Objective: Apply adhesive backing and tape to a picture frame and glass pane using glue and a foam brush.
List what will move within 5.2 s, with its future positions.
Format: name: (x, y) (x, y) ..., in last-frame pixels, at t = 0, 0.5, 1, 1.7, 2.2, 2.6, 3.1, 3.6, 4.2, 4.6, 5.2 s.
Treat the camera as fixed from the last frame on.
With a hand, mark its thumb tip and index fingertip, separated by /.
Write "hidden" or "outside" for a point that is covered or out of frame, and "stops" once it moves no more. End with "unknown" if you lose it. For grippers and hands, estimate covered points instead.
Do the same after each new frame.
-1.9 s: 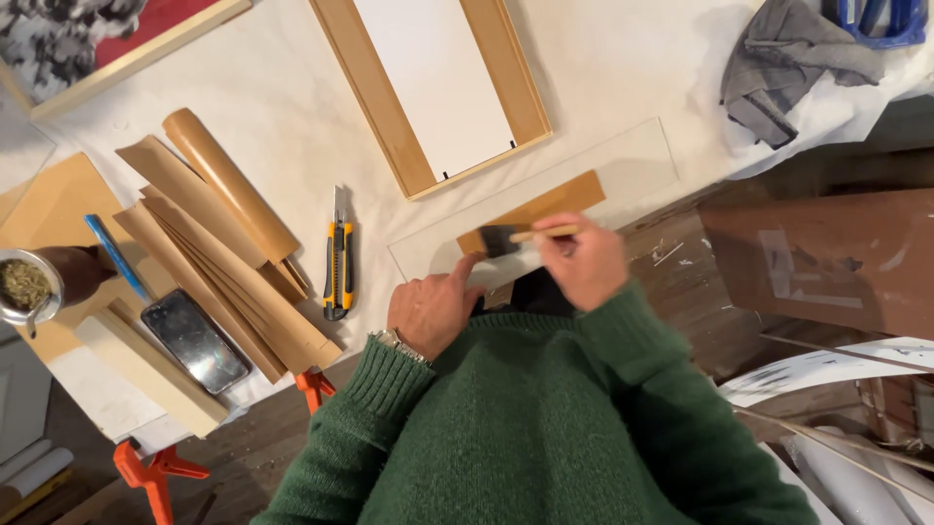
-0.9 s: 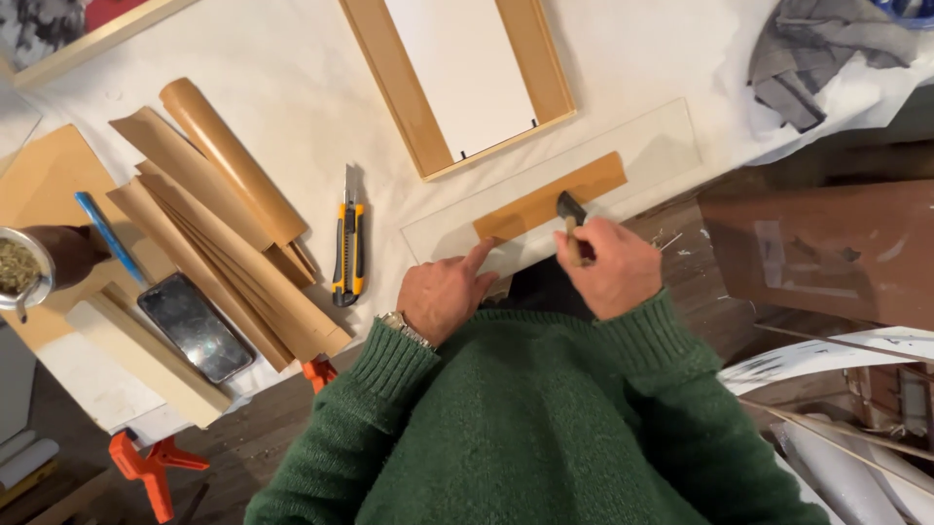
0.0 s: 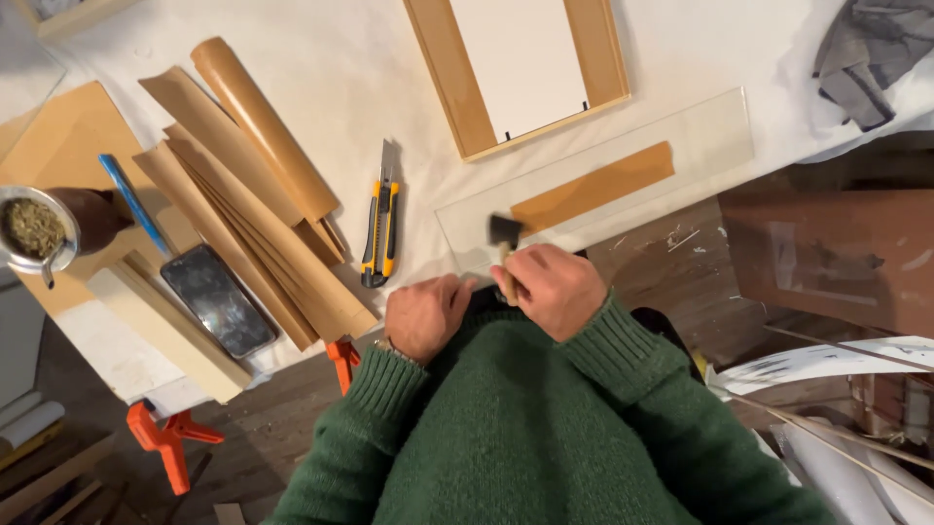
foam brush with wooden handle: (505, 254) (503, 247) (534, 223) (535, 248) (593, 215) outside outside outside outside outside hidden
brown paper tape strip: (593, 188) (593, 188) (593, 188) (593, 188) (593, 188) (593, 188) (593, 188) (593, 188) (598, 207) (605, 204) (584, 209)
left hand: (473, 286)/(449, 304) (469, 282)/(447, 304) (469, 281)/(447, 303) (467, 279)/(445, 300) (466, 273)/(447, 298) (456, 268)/(444, 294) (461, 279)/(461, 310) (483, 272)/(479, 307) (480, 268)/(468, 301) (473, 275)/(465, 307) (472, 260)/(465, 259)
right hand: (508, 261)/(528, 264) (510, 254)/(523, 252) (527, 251)/(528, 248) (545, 255)/(553, 253) (605, 221)/(610, 221) (933, 169)/outside outside outside (681, 172)/(672, 165) (696, 179)/(675, 170) (629, 152)/(621, 141)

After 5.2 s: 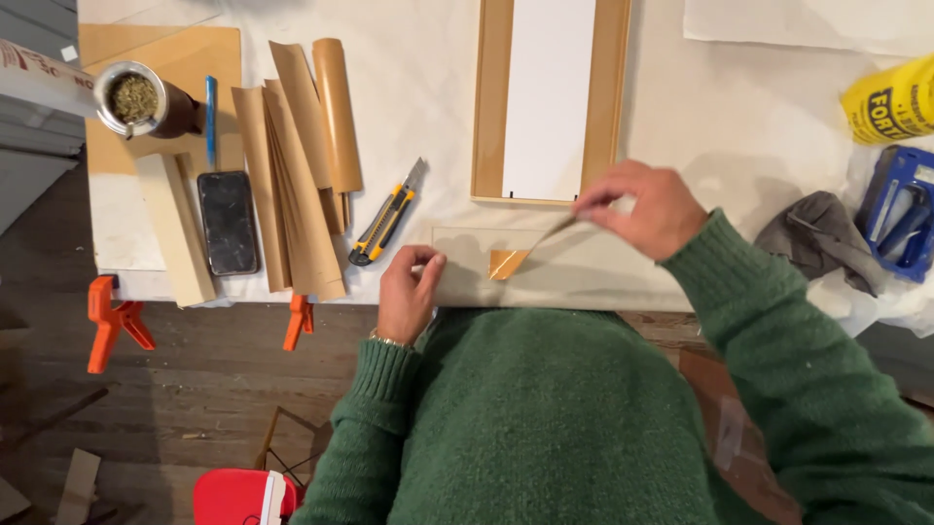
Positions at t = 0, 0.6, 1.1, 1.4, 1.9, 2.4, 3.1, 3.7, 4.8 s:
brown paper tape strip: (537, 241) (549, 183) (548, 184) (547, 182) (549, 184) (549, 184) (547, 184) (547, 185) (546, 173)
left hand: (440, 258)/(435, 258) (444, 193)/(433, 185) (469, 178)/(457, 163) (473, 179)/(462, 164) (474, 184)/(473, 173) (476, 190)/(473, 172) (476, 193)/(473, 174) (480, 198)/(476, 173) (445, 206)/(442, 197)
right hand: (587, 217)/(583, 207) (623, 190)/(624, 187) (623, 194)/(624, 193) (620, 194)/(623, 192) (621, 195)/(626, 193) (620, 197)/(625, 195) (611, 202)/(622, 197) (610, 203)/(622, 200) (563, 235)/(602, 185)

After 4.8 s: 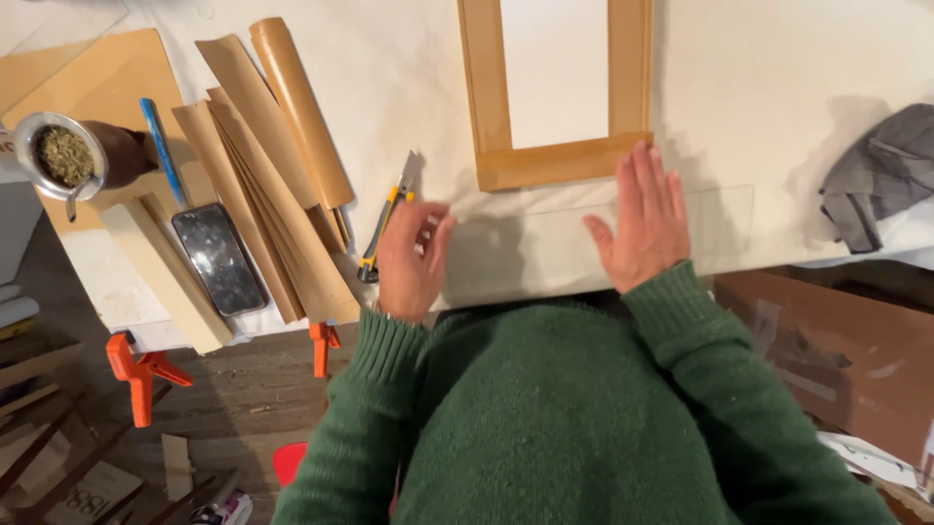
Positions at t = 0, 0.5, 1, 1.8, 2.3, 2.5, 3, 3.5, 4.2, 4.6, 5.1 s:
gray cloth rag: (883, 172) (883, 172) (883, 172) (883, 172) (879, 192) (874, 195) (886, 191) (673, 217) (517, 188) (705, 195) (598, 165)
left hand: (449, 220)/(444, 211) (413, 261)/(404, 247) (415, 254)/(406, 238) (508, 243)/(498, 224) (580, 250)/(568, 227) (579, 245)/(565, 222) (509, 226)/(497, 210) (440, 128)/(435, 147) (453, 115)/(447, 134) stops
right hand: (588, 218)/(630, 157) (525, 227)/(566, 155) (558, 208)/(609, 137) (839, 194)/(928, 163) (847, 223)/(863, 192) (848, 223)/(867, 201) (869, 208)/(932, 186) (660, 226)/(675, 193) (479, 192)/(488, 182) (682, 162)/(704, 162) (579, 162)/(603, 163)

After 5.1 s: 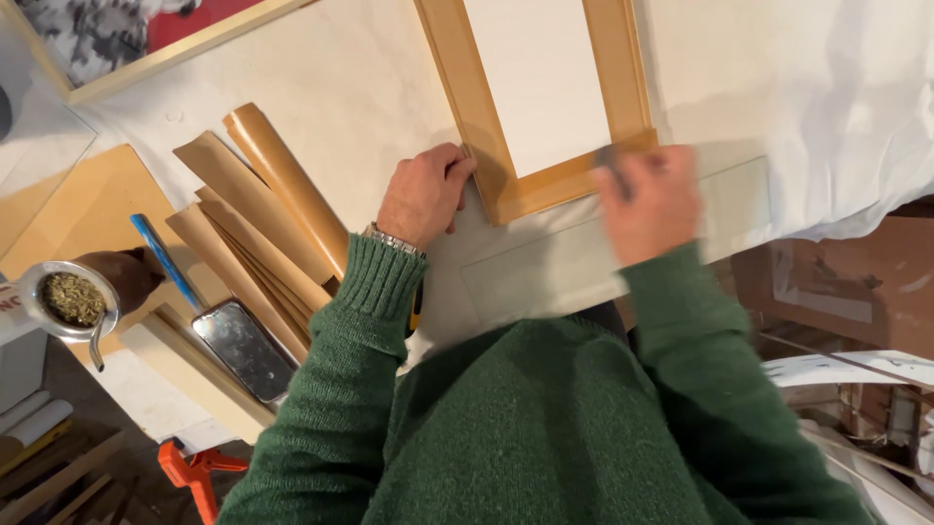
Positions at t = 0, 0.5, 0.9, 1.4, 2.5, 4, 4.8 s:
gray cloth rag: (619, 172) (508, 221) (515, 226) (553, 237) (828, 22) (893, 12) (893, 12)
left hand: (469, 161)/(467, 180) (466, 166)/(467, 185) (466, 163)/(471, 180) (475, 180)/(467, 184) (577, 237)/(569, 225) (610, 264)/(598, 248) (603, 269)/(591, 252)
right hand: (600, 173)/(624, 169) (499, 223)/(510, 206) (496, 222)/(508, 214) (524, 244)/(533, 224) (809, 75)/outside (670, 147)/(690, 123) (670, 173)/(683, 157)

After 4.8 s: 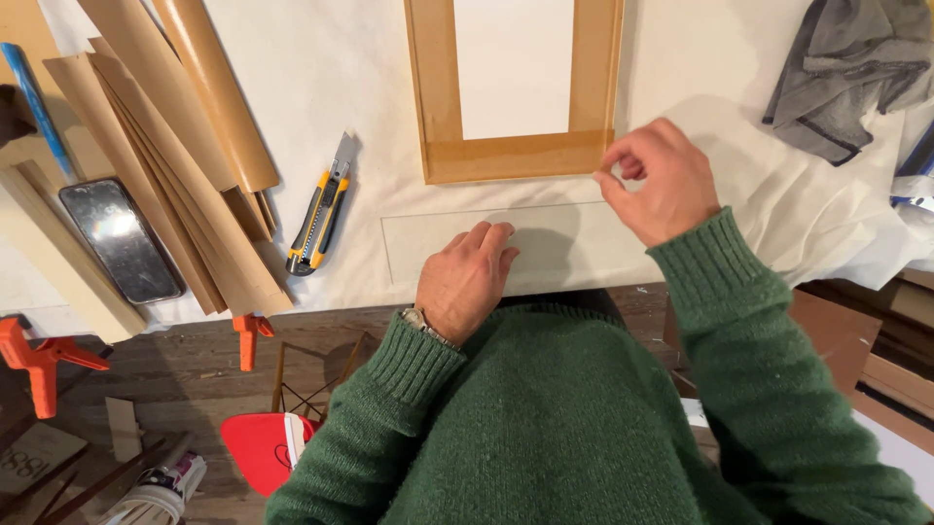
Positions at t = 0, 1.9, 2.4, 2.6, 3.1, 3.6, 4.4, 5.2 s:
wooden picture frame with white backing: (515, 52) (515, 52) (510, 45) (513, 55) outside outside (501, 30) (526, 44)
left hand: (512, 253)/(505, 233) (457, 8)/(428, 28) outside outside outside/(408, 24) (411, 79)/(411, 103) (413, 168)/(420, 184) (357, 362)/(360, 388)
right hand: (604, 175)/(620, 161) (562, 243)/(556, 257) (655, 176)/(608, 215) (712, 83)/(647, 138) outside/(761, 46) outside/(646, 56) (634, 165)/(611, 203) (282, 303)/(290, 268)

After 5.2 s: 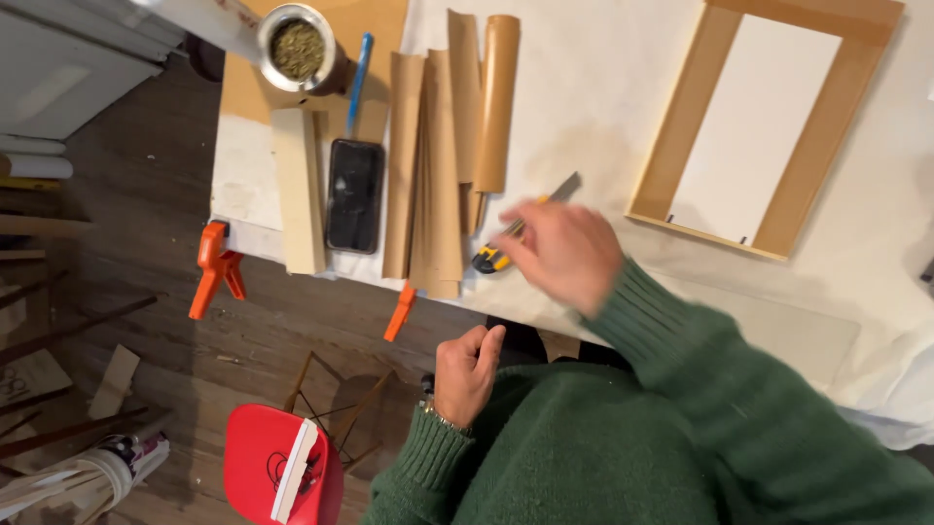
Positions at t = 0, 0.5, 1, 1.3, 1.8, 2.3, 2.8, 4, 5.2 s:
foam brush with wooden handle: hidden hidden hidden hidden hidden outside outside outside (832, 361)
brown paper tape strip: (466, 96) (482, 89) (655, 165) (698, 325) (676, 316) (685, 325) (685, 325) (694, 319) (681, 308)
left hand: (500, 329)/(486, 355) (461, 342)/(446, 367) (484, 312)/(466, 333) (547, 319)/(523, 322) (588, 333)/(580, 310) (590, 312)/(578, 302) (641, 340)/(622, 338) (610, 354)/(623, 348) (584, 336)/(583, 330)
right hand: (499, 242)/(509, 221) (485, 89)/(497, 91) (620, 193)/(618, 202) (682, 323)/(666, 326) (742, 338)/(756, 338) (830, 361)/(845, 355) outside outside (828, 345)/(819, 360)

